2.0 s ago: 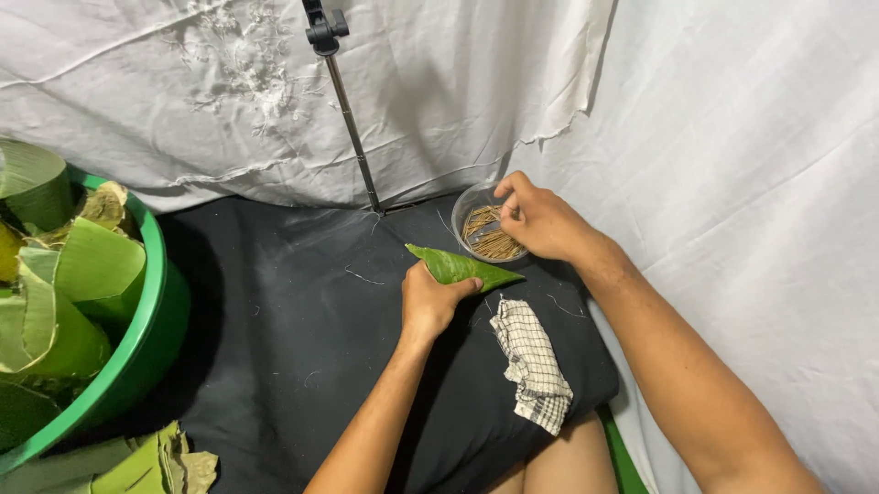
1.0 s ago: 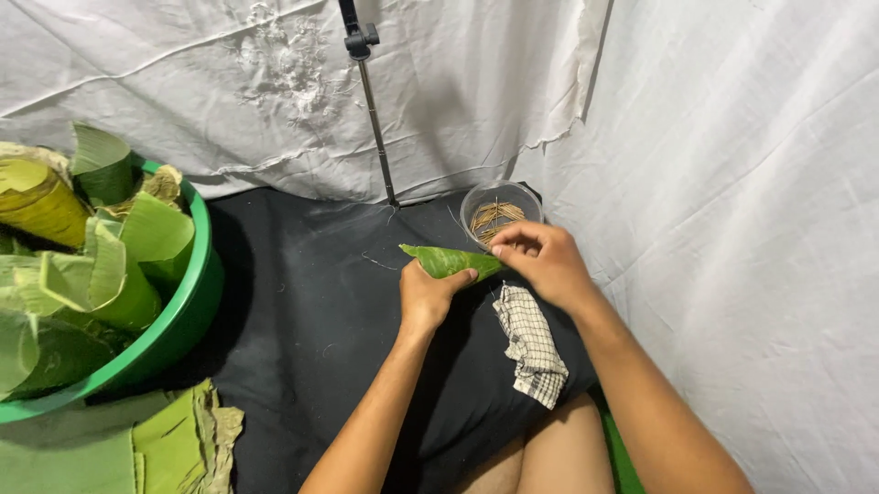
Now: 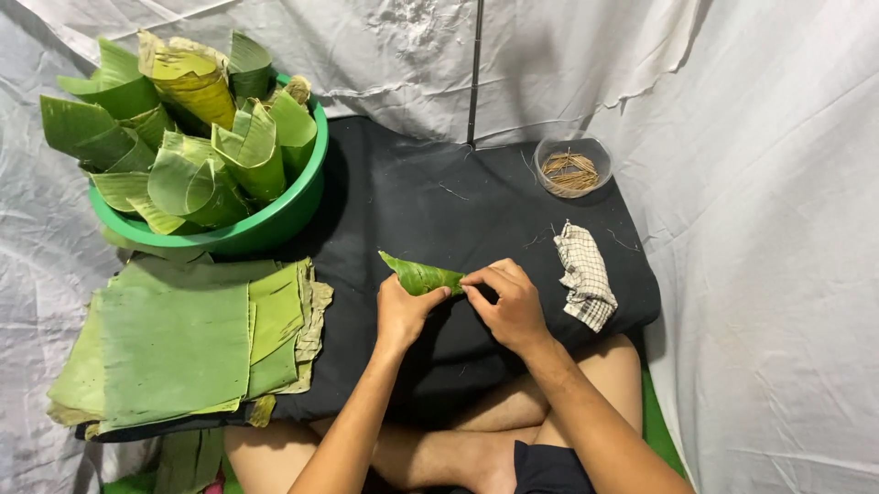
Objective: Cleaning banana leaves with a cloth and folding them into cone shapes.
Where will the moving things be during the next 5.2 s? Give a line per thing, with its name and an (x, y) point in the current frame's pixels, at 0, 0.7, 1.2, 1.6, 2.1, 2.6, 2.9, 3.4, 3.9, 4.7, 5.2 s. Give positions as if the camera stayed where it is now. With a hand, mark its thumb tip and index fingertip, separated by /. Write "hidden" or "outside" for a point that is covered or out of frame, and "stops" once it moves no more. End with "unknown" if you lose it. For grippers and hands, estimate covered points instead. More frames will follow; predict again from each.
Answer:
small green banana leaf cone: (426, 277) (428, 278) (425, 276) (426, 277) (429, 278) (430, 278) (433, 274) (435, 274) (435, 237) (442, 237) (447, 232)
left hand: (451, 292)/(429, 282) (450, 293)/(430, 286) (448, 295)/(435, 286) (447, 292)/(433, 284) (453, 297)/(440, 286) (453, 295)/(442, 285) (449, 291)/(439, 279) (430, 274)/(420, 259) (438, 260)/(418, 243) (439, 262)/(432, 252) (449, 270)/(432, 252)
right hand: (468, 287)/(466, 286) (471, 290)/(467, 287) (469, 291)/(462, 286) (466, 292)/(462, 287) (470, 291)/(471, 289) (472, 289)/(473, 290) (471, 297)/(468, 266) (478, 287)/(477, 269) (463, 274)/(466, 260) (458, 265)/(465, 249) (455, 272)/(463, 250)

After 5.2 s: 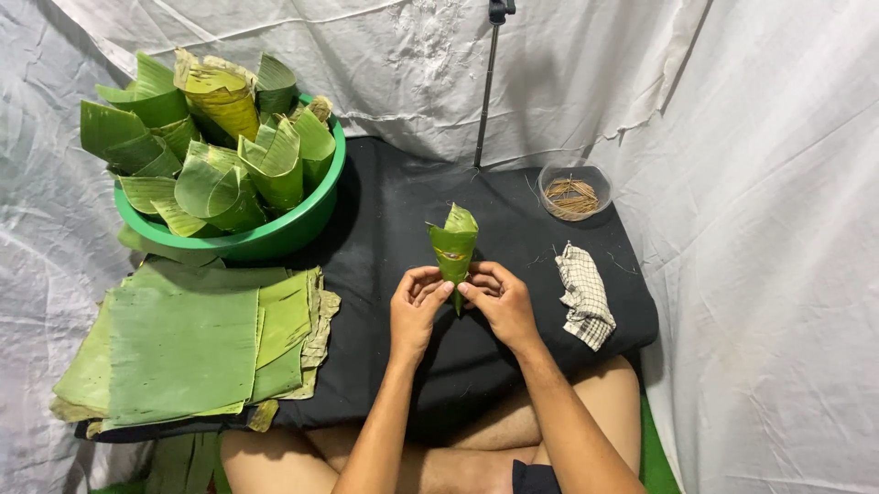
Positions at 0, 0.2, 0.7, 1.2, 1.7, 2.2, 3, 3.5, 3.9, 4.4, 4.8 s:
small green banana leaf cone: (453, 250) (450, 251) (450, 250) (456, 250) (456, 248) (461, 271) (454, 251) stops

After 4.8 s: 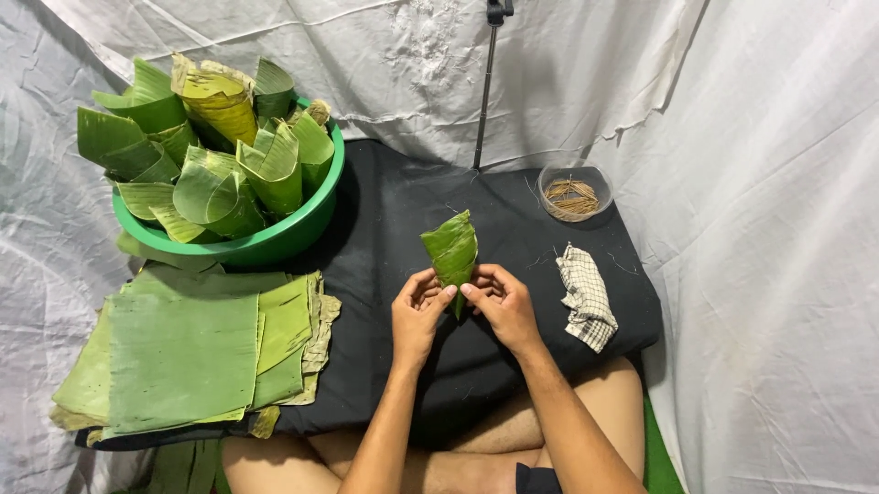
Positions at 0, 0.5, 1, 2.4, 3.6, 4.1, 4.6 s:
small green banana leaf cone: (453, 254) (456, 254) (476, 263) (455, 259) (455, 266) (463, 261) (462, 264)
left hand: (461, 288)/(442, 268) (458, 286)/(443, 267) (459, 293)/(452, 272) (419, 275)/(417, 261) (420, 277)/(414, 264) (427, 276)/(416, 261) (431, 280)/(419, 261)
right hand: (464, 289)/(468, 273) (466, 288)/(468, 277) (472, 279)/(484, 267) (497, 270)/(497, 250) (490, 276)/(490, 265) stops

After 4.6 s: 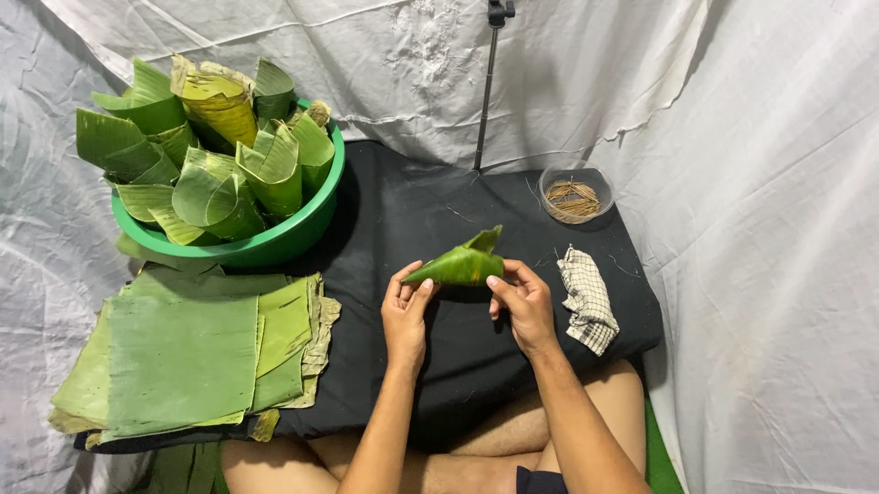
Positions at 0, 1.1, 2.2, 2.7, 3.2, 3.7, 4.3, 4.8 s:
small green banana leaf cone: (461, 265) (463, 267) (479, 258) (464, 264) (453, 261) (344, 276) (21, 104) (115, 152)
left hand: (431, 281)/(419, 262) (435, 286)/(420, 267) (467, 307)/(451, 292) (462, 295)/(440, 276) (454, 285)/(444, 269) (357, 310)/(339, 292) (75, 160)/(38, 141) (145, 198)/(108, 178)
right hand: (490, 281)/(490, 267) (487, 281)/(487, 273) (485, 277)/(503, 252) (475, 284)/(484, 261) (467, 282)/(471, 272) (366, 302)/(370, 284) (46, 158)/(66, 131) (144, 186)/(168, 167)

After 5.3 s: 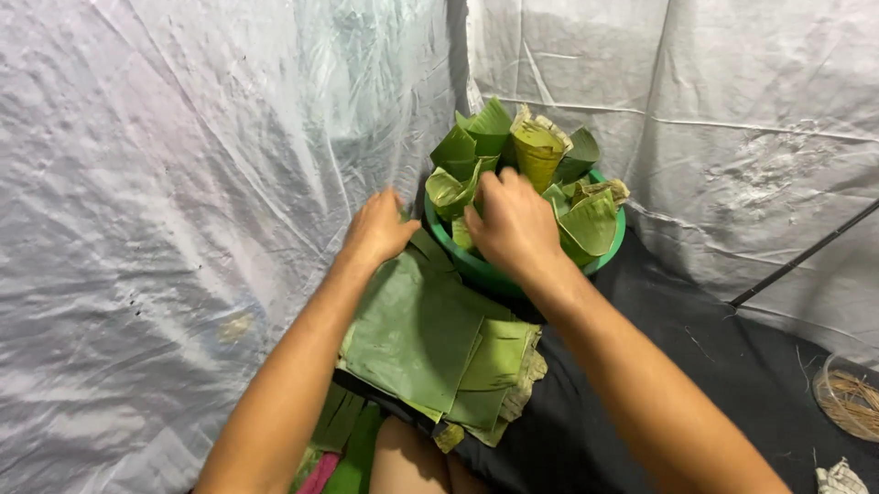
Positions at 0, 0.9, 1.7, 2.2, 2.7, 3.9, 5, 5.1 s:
square green banana leaf sheet: (412, 329) (439, 332) (663, 440) (690, 477) stops
white checkered cloth: (843, 479) (843, 479) (843, 479) outside outside (733, 441) (642, 420) (653, 423)
left hand: (416, 227)/(397, 208) (393, 291)/(388, 286) (604, 380)/(599, 376) (638, 430)/(638, 391) (631, 471)/(631, 416) (631, 474)/(625, 418) (624, 483)/(620, 425) (626, 483)/(620, 424)
right hand: (471, 216)/(488, 207) (501, 323)/(511, 308) (749, 451)/(757, 445) outside outside (736, 475)/(725, 438) (642, 455)/(638, 419) (656, 463)/(649, 424)

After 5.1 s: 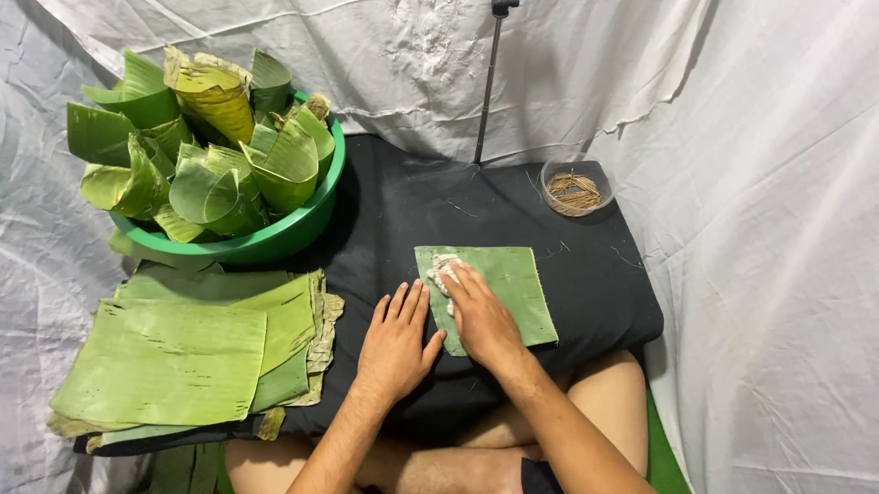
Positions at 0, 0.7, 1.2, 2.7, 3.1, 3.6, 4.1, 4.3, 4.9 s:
white checkered cloth: (444, 276) (532, 268) (464, 273) (452, 292) (465, 302) (539, 295) (507, 283) (443, 318) (495, 316)
right hand: (459, 304)/(442, 278) (538, 296)/(527, 268) (484, 304)/(463, 279) (476, 320)/(452, 293) (483, 333)/(464, 305) (549, 321)/(536, 294) (522, 321)/(506, 287) (462, 354)/(445, 322) (511, 349)/(495, 319)

